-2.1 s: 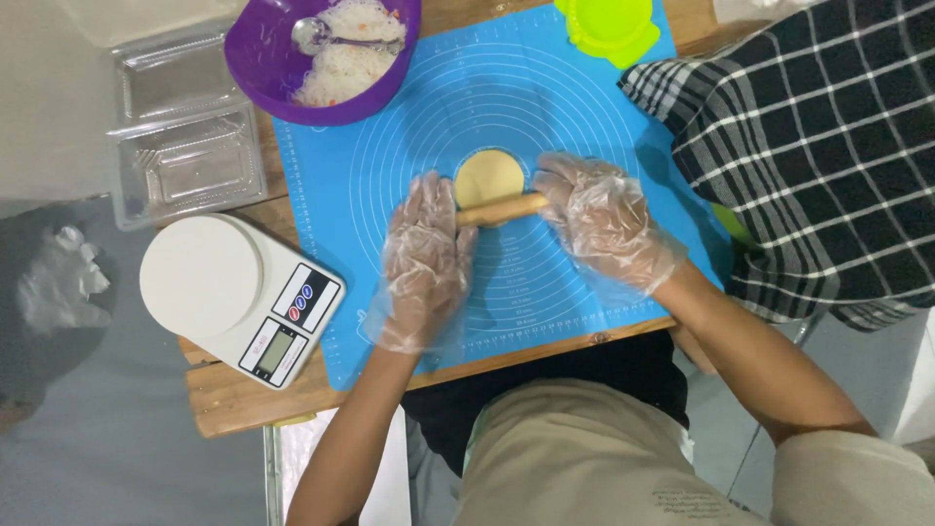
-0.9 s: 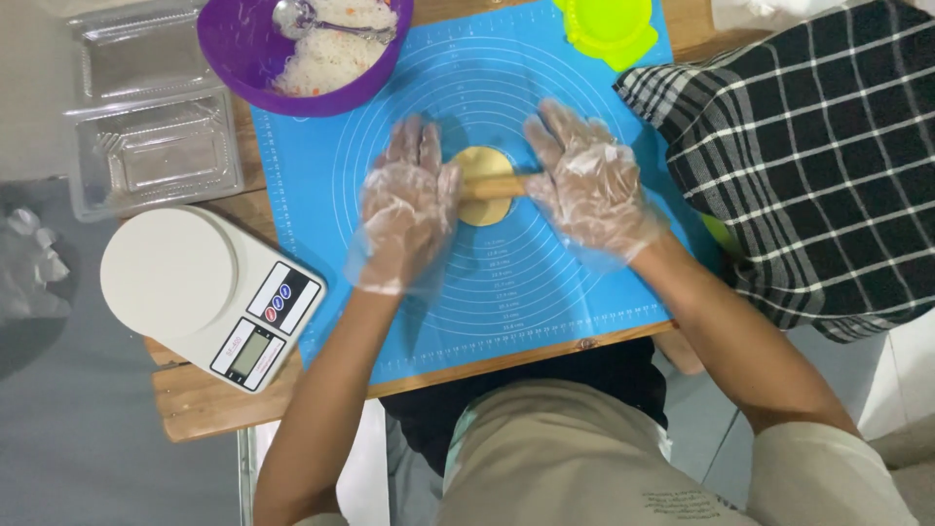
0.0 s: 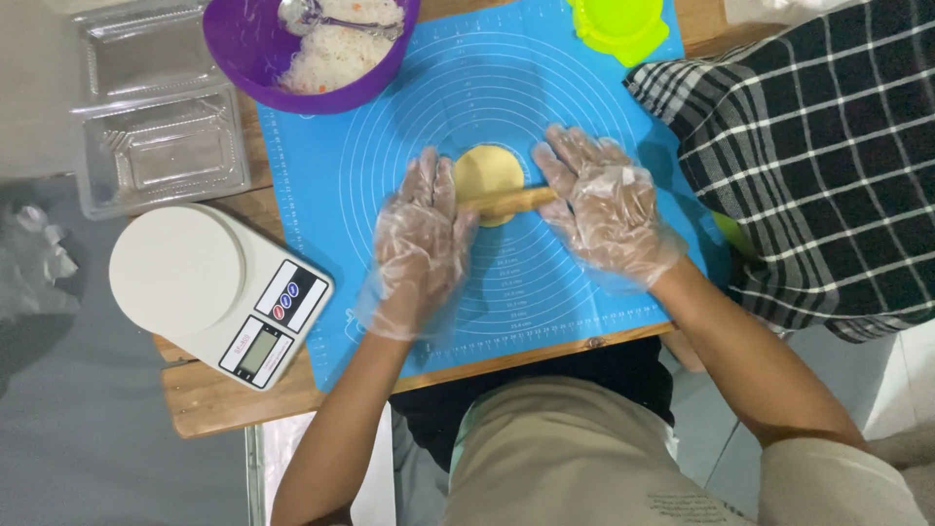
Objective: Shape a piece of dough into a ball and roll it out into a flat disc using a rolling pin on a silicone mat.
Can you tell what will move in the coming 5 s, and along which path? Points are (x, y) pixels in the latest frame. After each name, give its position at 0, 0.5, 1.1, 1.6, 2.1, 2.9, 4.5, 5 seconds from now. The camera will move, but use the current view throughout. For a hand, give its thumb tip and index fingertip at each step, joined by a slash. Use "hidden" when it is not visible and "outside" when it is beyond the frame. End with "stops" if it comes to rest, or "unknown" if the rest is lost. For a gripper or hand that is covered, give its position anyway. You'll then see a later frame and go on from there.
wooden rolling pin: (508, 203) (507, 223) (521, 177) (524, 176) (527, 163) (520, 155) (499, 157) (507, 195)
left hand: (479, 220)/(444, 163) (470, 232)/(453, 182) (491, 115)/(465, 63) (488, 123)/(465, 71) (501, 102)/(481, 47) (491, 131)/(465, 75) (462, 148)/(441, 102) (475, 220)/(450, 168)
right hand: (545, 215)/(535, 148) (552, 229)/(549, 202) (557, 169)/(577, 108) (544, 180)/(569, 109) (565, 160)/(586, 95) (548, 149)/(563, 77) (547, 109)/(544, 61) (557, 207)/(544, 156)

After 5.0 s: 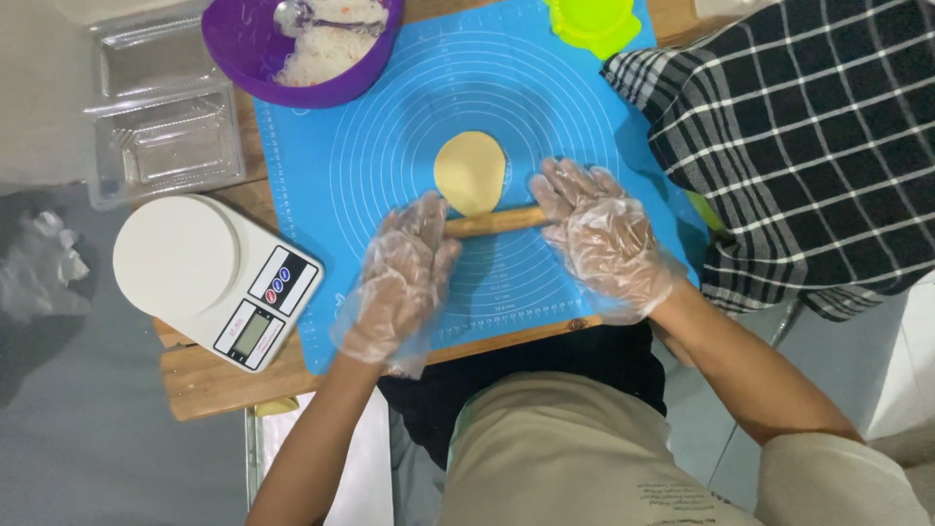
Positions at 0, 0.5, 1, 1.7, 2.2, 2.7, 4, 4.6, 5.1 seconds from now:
wooden rolling pin: (497, 222) (517, 225) (516, 232) (503, 191) (494, 135) (484, 149) (495, 203) (515, 233) (508, 235)
pale yellow dough disc: (470, 172) (470, 156) (487, 169) (478, 171) (478, 171) (478, 171) (478, 171) (489, 173) (488, 167)
left hand: (464, 248)/(440, 196) (472, 128)/(460, 131) (459, 159)/(451, 135) (467, 180)/(447, 137) (451, 78)/(441, 38) (452, 119)/(428, 76) (466, 226)/(430, 166) (485, 158)/(466, 129) (495, 144)/(475, 145)
right hand: (547, 232)/(533, 184) (553, 254)/(543, 206) (561, 247)/(540, 205) (530, 202)/(525, 147) (546, 85)/(537, 29) (558, 109)/(523, 52) (541, 228)/(533, 157) (566, 242)/(549, 201) (550, 248)/(541, 208)

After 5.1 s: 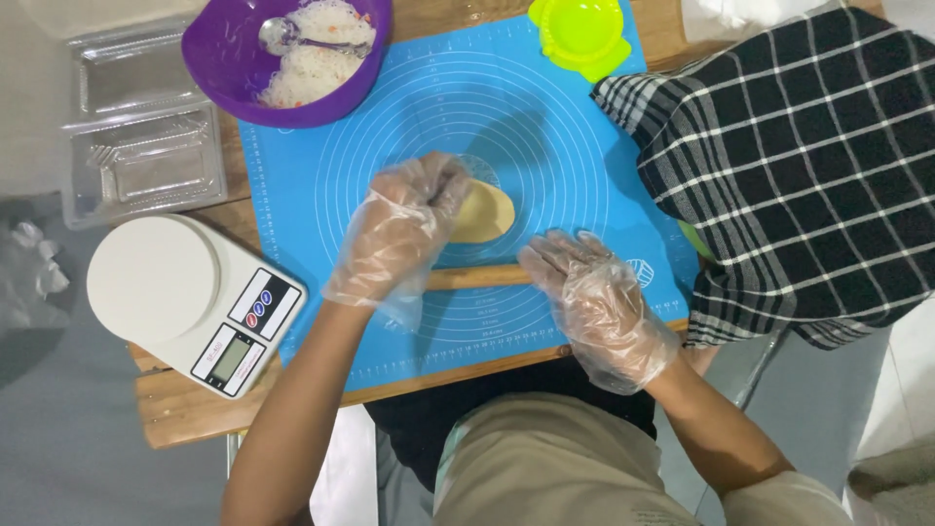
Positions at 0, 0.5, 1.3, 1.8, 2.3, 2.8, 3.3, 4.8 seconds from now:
wooden rolling pin: (497, 275) (472, 245) (481, 191) (478, 179) (480, 231) (510, 247) (510, 246) (482, 201)
pale yellow dough disc: (476, 210) (454, 204) (454, 204) (454, 204) (454, 204) (475, 183) (491, 185) (471, 197)
left hand: (483, 185)/(464, 186) (422, 214)/(413, 191) (457, 141)/(428, 101) (383, 125)/(408, 89) (452, 265)/(427, 202) (478, 153)/(453, 136) (486, 167)/(470, 160) (453, 178)/(425, 135)
right hand: (539, 288)/(530, 249) (523, 258)/(513, 213) (511, 163)/(512, 101) (509, 148)/(509, 93) (529, 240)/(511, 188) (570, 267)/(535, 232) (565, 244)/(543, 212) (514, 203)/(509, 139)

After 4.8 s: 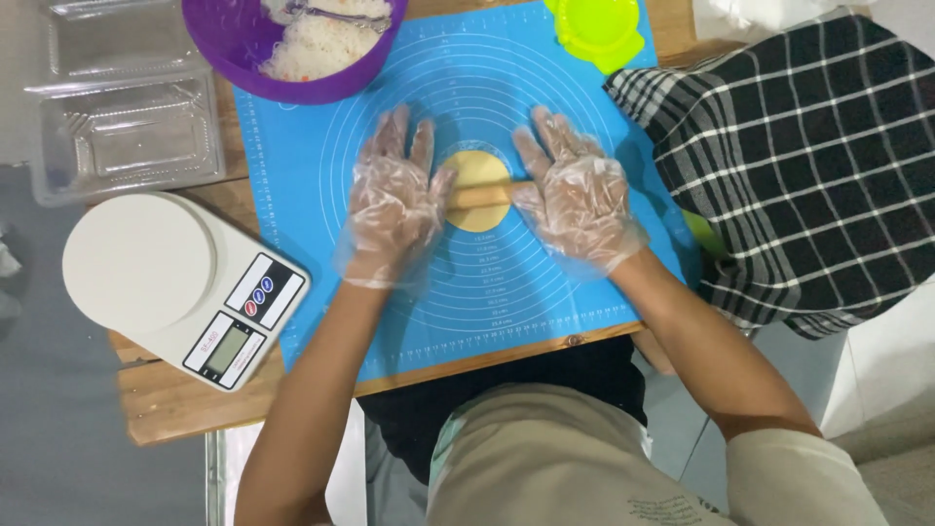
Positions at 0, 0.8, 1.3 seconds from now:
wooden rolling pin: (485, 194) (509, 255) (517, 268)
left hand: (457, 170)/(427, 123) (468, 165)/(469, 123) (486, 171)/(468, 166)
right hand: (517, 198)/(515, 131) (542, 274)/(529, 224) (536, 264)/(536, 222)

